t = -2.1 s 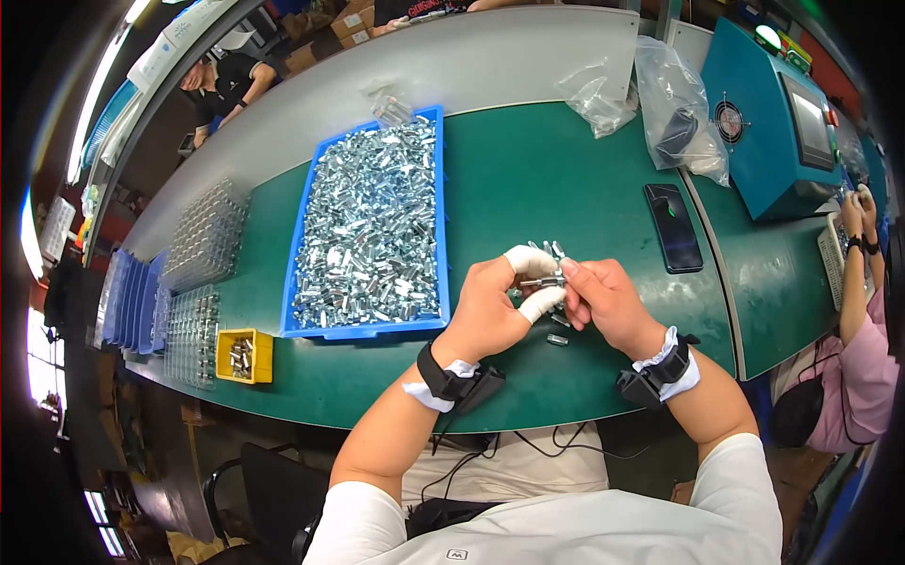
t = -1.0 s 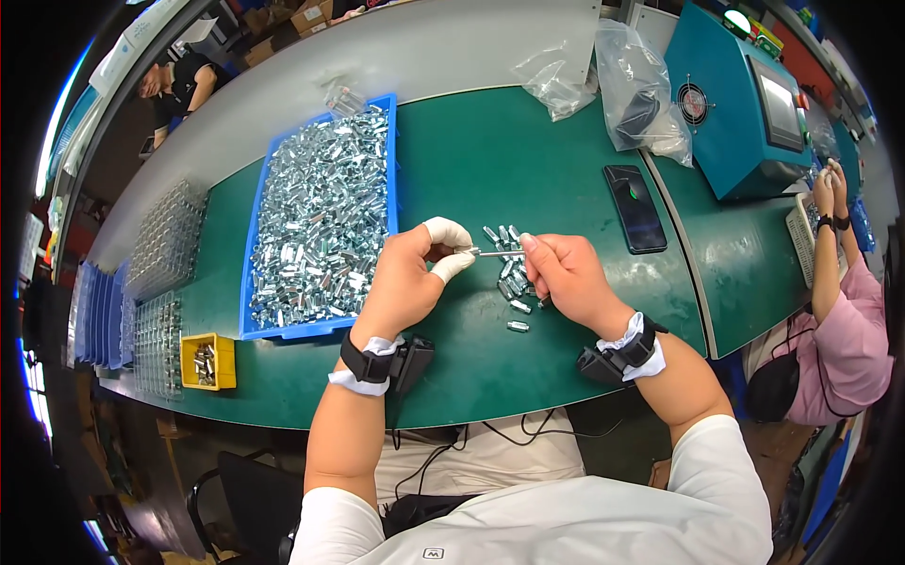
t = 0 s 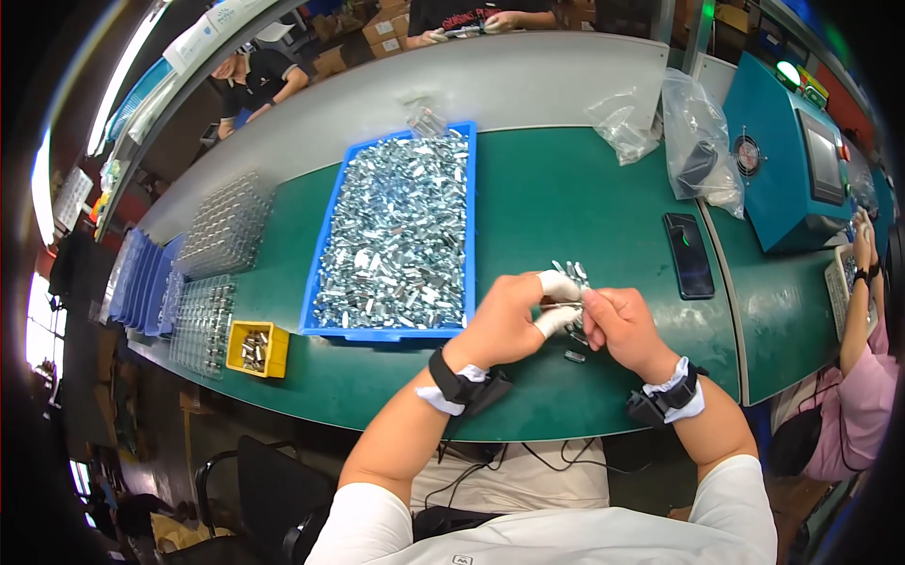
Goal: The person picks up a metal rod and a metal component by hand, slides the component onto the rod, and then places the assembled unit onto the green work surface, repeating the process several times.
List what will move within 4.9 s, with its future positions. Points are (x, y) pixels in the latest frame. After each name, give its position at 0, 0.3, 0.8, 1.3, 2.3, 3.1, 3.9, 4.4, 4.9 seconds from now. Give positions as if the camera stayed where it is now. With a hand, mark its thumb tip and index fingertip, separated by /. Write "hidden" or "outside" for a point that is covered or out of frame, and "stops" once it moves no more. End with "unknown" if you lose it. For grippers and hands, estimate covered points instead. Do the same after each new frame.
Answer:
thin metal rod: (568, 304) (583, 270) (592, 264) (600, 260) (601, 288) (596, 252) (570, 277) (570, 291) (573, 299)
small silver metal component: hidden hidden hidden (553, 265) (576, 292) hidden hidden hidden hidden
small silver metal component: hidden hidden hidden hidden hidden hidden (533, 273) (550, 294) (557, 302)
left hand: (572, 305)/(574, 290) (469, 224)/(472, 220) (557, 274)/(550, 265) (563, 275)/(565, 268) (585, 300)/(579, 288) (564, 275)/(572, 255) (530, 272)/(535, 264) (551, 291)/(550, 290) (573, 305)/(567, 308)
right hand: (584, 294)/(587, 332) (607, 265)/(601, 306) (618, 257)/(614, 298) (622, 256)/(624, 289) (611, 275)/(613, 312) (619, 248)/(613, 288) (596, 269)/(595, 308) (586, 283)/(591, 315) (585, 294)/(590, 327)

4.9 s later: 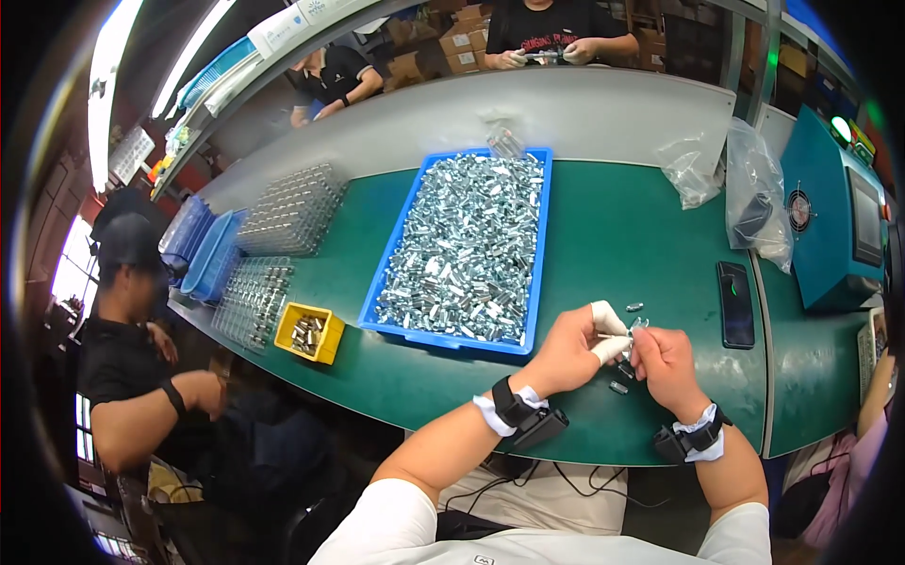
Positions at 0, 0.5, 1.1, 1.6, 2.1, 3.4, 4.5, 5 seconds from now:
thin metal rod: (626, 336) (627, 333) (653, 285) (651, 299) (624, 323) stops
small silver metal component: hidden hidden hidden (617, 296) (597, 317) hidden hidden hidden
left hand: (626, 342)/(621, 343) (612, 326)/(613, 327) (591, 294)/(586, 280) (614, 307)/(616, 301) (596, 316)/(606, 308) (592, 324)/(588, 315) (606, 329)/(615, 320) (599, 323)/(607, 311)
right hand: (638, 333)/(637, 365) (645, 325)/(642, 361) (678, 285)/(664, 323) (672, 298)/(662, 335) (647, 320)/(646, 353) (644, 319)/(641, 358) (647, 321)/(647, 354) (648, 323)/(651, 353)

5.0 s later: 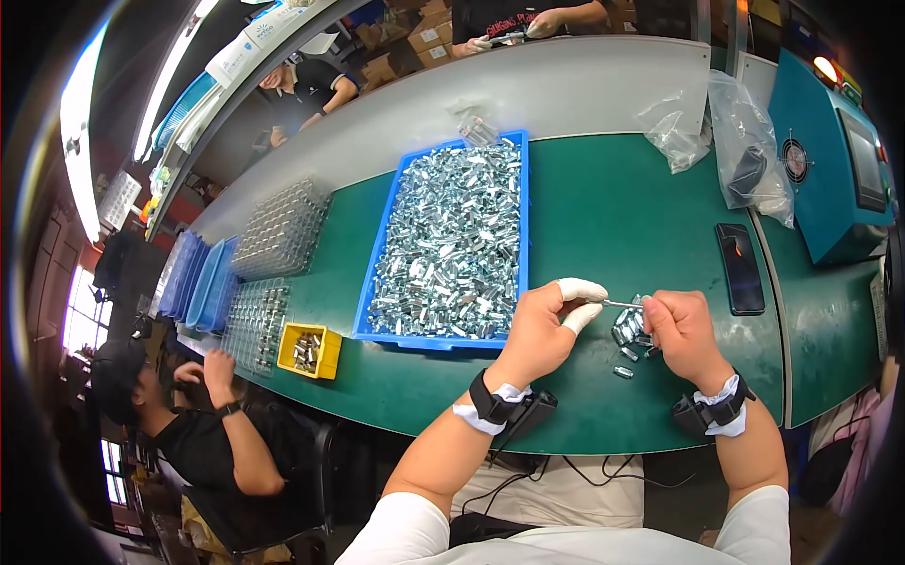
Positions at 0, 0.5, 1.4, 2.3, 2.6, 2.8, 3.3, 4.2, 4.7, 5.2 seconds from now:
thin metal rod: (624, 304) (625, 317) (632, 277) (619, 301) (619, 303) (610, 314) (612, 329) (628, 283) (628, 291) (617, 303)
small silver metal component: (597, 301) (614, 324) hidden hidden hidden hidden hidden hidden hidden hidden
small silver metal component: hidden hidden hidden (589, 301) (586, 303) (588, 311) (597, 330) hidden hidden hidden
small silver metal component: (624, 371) (624, 371) (624, 371) (624, 371) (624, 371) (624, 371) (624, 371) (624, 371) (622, 367) (589, 297)
left hand: (594, 306)/(601, 292) (615, 323)/(610, 321) (505, 259)/(496, 251) (583, 307)/(586, 297) (579, 308)/(583, 296) (591, 317)/(595, 308) (613, 336)/(616, 329) (606, 338)/(605, 326) (616, 370)/(621, 360) (581, 297)/(585, 290)
right hand: (646, 300)/(653, 331) (630, 321)/(638, 341) (657, 276)/(652, 318) (644, 292)/(647, 331) (643, 297)/(649, 334) (633, 314)/(643, 336) (624, 329)/(636, 351) (651, 281)/(650, 317) (653, 287)/(653, 325) (642, 298)/(647, 331)

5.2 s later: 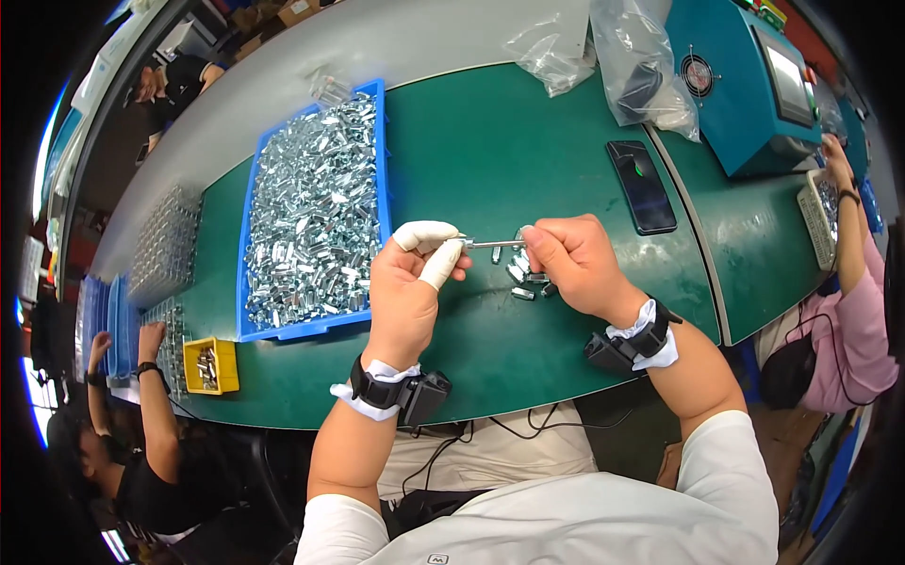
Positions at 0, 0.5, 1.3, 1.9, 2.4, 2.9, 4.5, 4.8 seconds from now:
thin metal rod: (498, 243) (506, 272) (511, 214) (509, 232) (512, 257) (507, 271) (499, 237) (496, 247)
small silver metal component: (462, 243) (487, 274) hidden hidden hidden hidden hidden hidden
small silver metal component: hidden hidden hidden (486, 256) (496, 260) (493, 274) hidden hidden
small silver metal component: (496, 254) (496, 254) (496, 254) (496, 254) hidden hidden (460, 242) (465, 253)
left hand: (454, 244)/(457, 235) (504, 277)/(499, 270) (488, 252)/(484, 236) (484, 260)/(493, 252) (494, 266)/(497, 250) (512, 277)/(506, 266) (448, 254)/(455, 236) (468, 262)/(474, 244)
right hand: (527, 232)/(541, 268) (518, 264)/(539, 293) (542, 207)/(549, 250) (539, 223)/(552, 265) (523, 250)/(541, 276) (516, 254)/(538, 295) (519, 229)/(536, 264) (521, 239)/(541, 267)

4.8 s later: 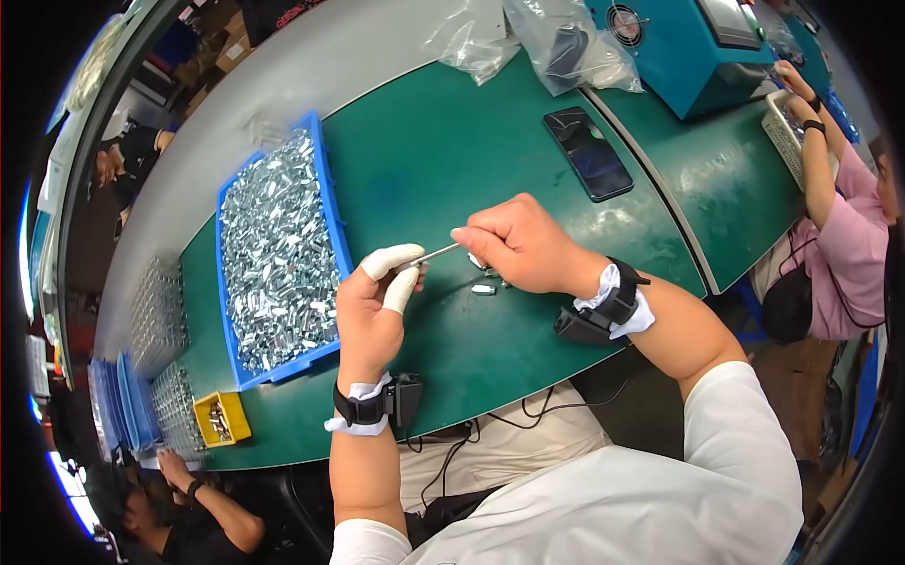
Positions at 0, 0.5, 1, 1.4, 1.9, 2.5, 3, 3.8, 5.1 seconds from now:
thin metal rod: (440, 251) (455, 269) (445, 270) (452, 206) (451, 228) (455, 271) (452, 276) (472, 165) (450, 239)
small silver metal component: (414, 263) (437, 279) (422, 282) hidden hidden hidden hidden hidden hidden
small silver metal component: hidden hidden hidden hidden (432, 259) (443, 278) (432, 285) hidden hidden
left hand: (417, 271)/(419, 252) (449, 276)/(442, 273) (447, 270)/(441, 261) (416, 261)/(402, 244) (442, 273)/(435, 259) (441, 284)/(439, 270) (455, 280)/(446, 268) (493, 278)/(494, 254) (410, 244)/(415, 226)
right hand: (462, 238)/(491, 260) (462, 263)/(485, 274) (458, 247)/(490, 281) (480, 185)/(496, 234) (476, 208)/(498, 251) (461, 258)/(493, 267) (456, 253)/(495, 289) (501, 148)/(511, 198) (466, 220)/(491, 258)

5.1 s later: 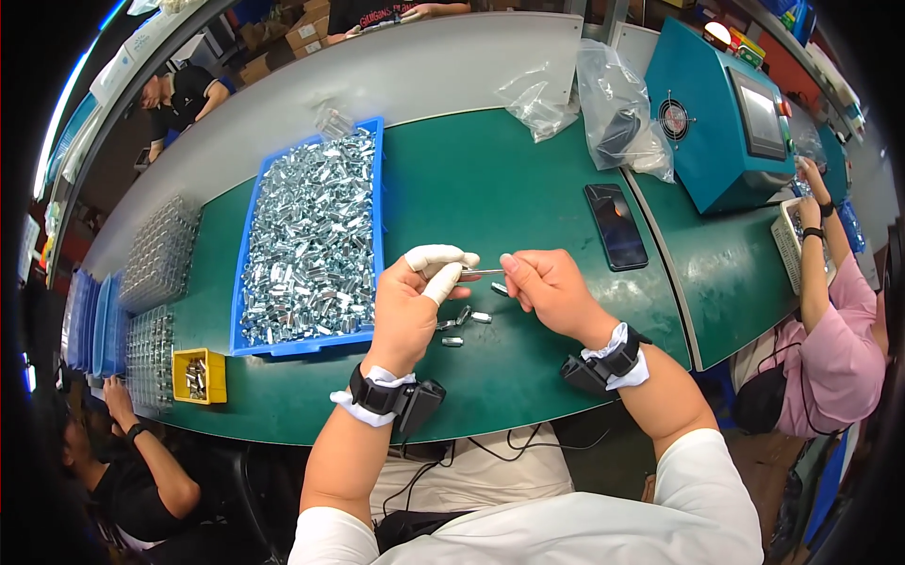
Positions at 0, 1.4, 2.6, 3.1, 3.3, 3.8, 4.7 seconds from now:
thin metal rod: (486, 271) (489, 282) (484, 263) (488, 286) (483, 290) (498, 248) (490, 259)
small silver metal component: (464, 270) (473, 286) hidden hidden hidden hidden hidden
small silver metal component: hidden hidden (441, 257) (478, 287) (466, 295) hidden hidden
small silver metal component: hidden hidden (428, 304) (428, 304) (428, 304) (428, 304) (451, 263)
left hand: (450, 266)/(459, 251) (496, 294)/(494, 286) (441, 259)/(444, 251) (481, 290)/(482, 285) (487, 293)/(484, 286) (376, 234)/(371, 227) (452, 273)/(452, 258)
right hand: (506, 258)/(516, 297) (504, 267)/(521, 311) (510, 256)/(517, 292) (496, 274)/(509, 305) (493, 276)/(510, 317) (522, 238)/(528, 285) (513, 256)/(517, 293)

